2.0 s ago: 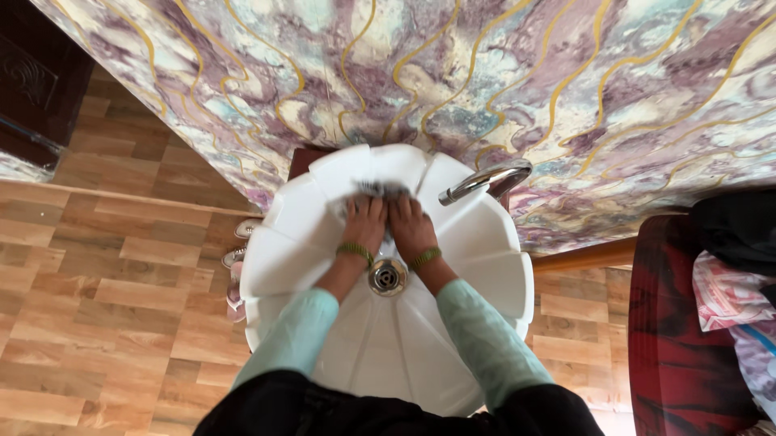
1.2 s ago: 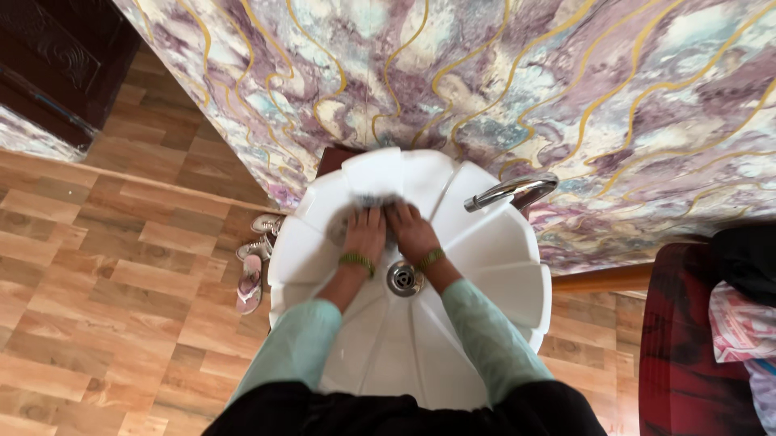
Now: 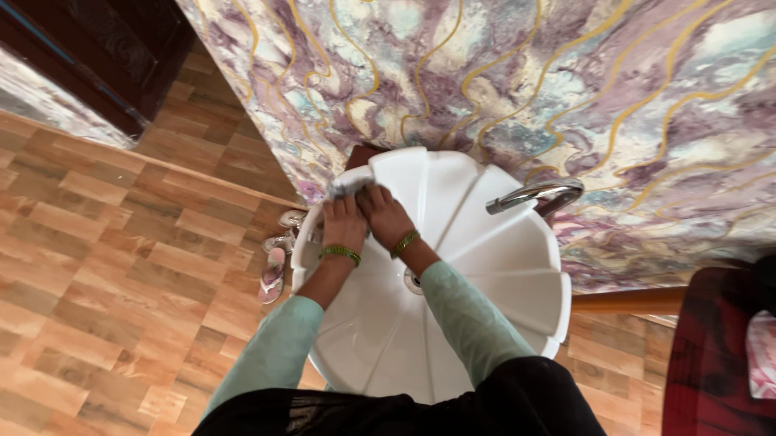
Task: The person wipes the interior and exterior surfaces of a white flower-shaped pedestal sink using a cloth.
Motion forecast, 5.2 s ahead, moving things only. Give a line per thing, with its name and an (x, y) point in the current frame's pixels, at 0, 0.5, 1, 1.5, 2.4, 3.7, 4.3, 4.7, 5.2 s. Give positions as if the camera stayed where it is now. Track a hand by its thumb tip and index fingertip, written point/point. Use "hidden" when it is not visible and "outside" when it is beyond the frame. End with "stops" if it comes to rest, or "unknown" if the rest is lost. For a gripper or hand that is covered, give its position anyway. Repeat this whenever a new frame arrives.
grey cleaning cloth: (346, 197) (377, 236) (330, 201) (357, 241) (352, 318) (397, 303) (393, 345) (400, 364) (398, 330)
left hand: (356, 219)/(351, 207) (384, 248)/(380, 241) (339, 223)/(336, 211) (371, 249)/(366, 244) (336, 312)/(344, 300) (401, 315)/(402, 307) (401, 360)/(404, 344) (396, 378)/(394, 345) (399, 342)/(397, 316)
right hand: (367, 213)/(359, 193) (402, 251)/(390, 232) (352, 222)/(343, 200) (372, 275)/(371, 257) (360, 335)/(369, 306) (409, 323)/(417, 310) (402, 366)/(411, 337) (397, 392)/(409, 356) (404, 348)/(411, 326)

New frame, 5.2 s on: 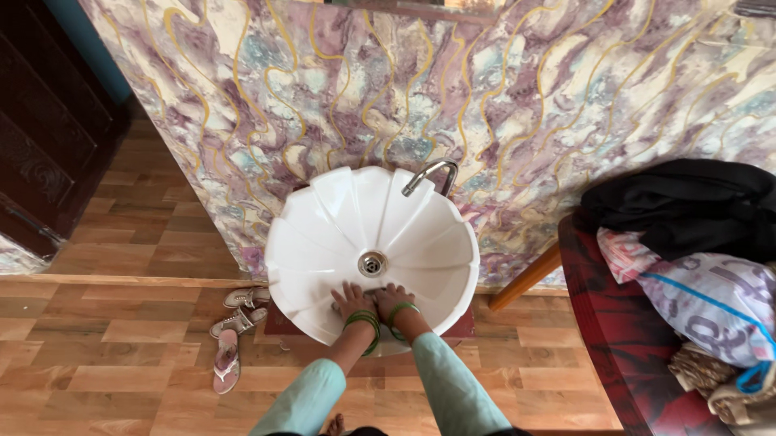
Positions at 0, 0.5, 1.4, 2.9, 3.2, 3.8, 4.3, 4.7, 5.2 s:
grey cleaning cloth: (367, 300) (380, 320) (371, 310) (423, 309) (392, 298) (379, 308) (384, 336) (360, 300) (359, 321)
left hand: (370, 310)/(364, 292) (380, 333)/(375, 326) (378, 328)/(368, 309) (422, 320)/(413, 312) (394, 302)/(388, 293) (383, 306)/(382, 306) (380, 351)/(376, 334) (374, 306)/(371, 300) (361, 338)/(361, 328)
right hand: (375, 309)/(377, 295) (388, 331)/(387, 314) (377, 317)/(381, 305) (434, 302)/(430, 291) (409, 305)/(403, 286) (398, 311)/(386, 294) (400, 336)/(386, 317) (382, 308)/(377, 285) (376, 325)/(372, 311)

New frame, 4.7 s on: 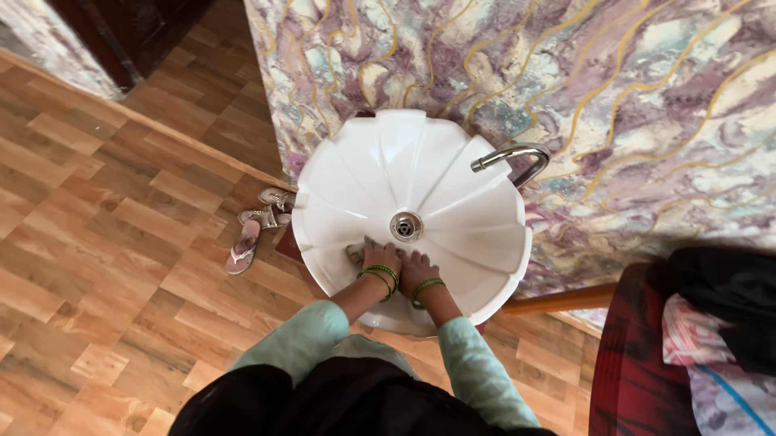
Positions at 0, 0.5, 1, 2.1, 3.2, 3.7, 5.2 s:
grey cleaning cloth: (378, 258) (367, 280) (367, 252) (334, 259) (361, 217) (345, 263) (390, 299)
left hand: (390, 270)/(389, 262) (362, 297)/(367, 287) (377, 266)/(380, 254) (322, 263)/(331, 258) (363, 237)/(369, 229) (334, 277)/(344, 268) (376, 306)/(377, 299)
right hand: (396, 277)/(401, 250) (382, 294)/(385, 277) (379, 273)/(387, 253) (336, 272)/(349, 264) (371, 243)/(379, 231) (345, 281)/(358, 274) (394, 308)/(400, 296)

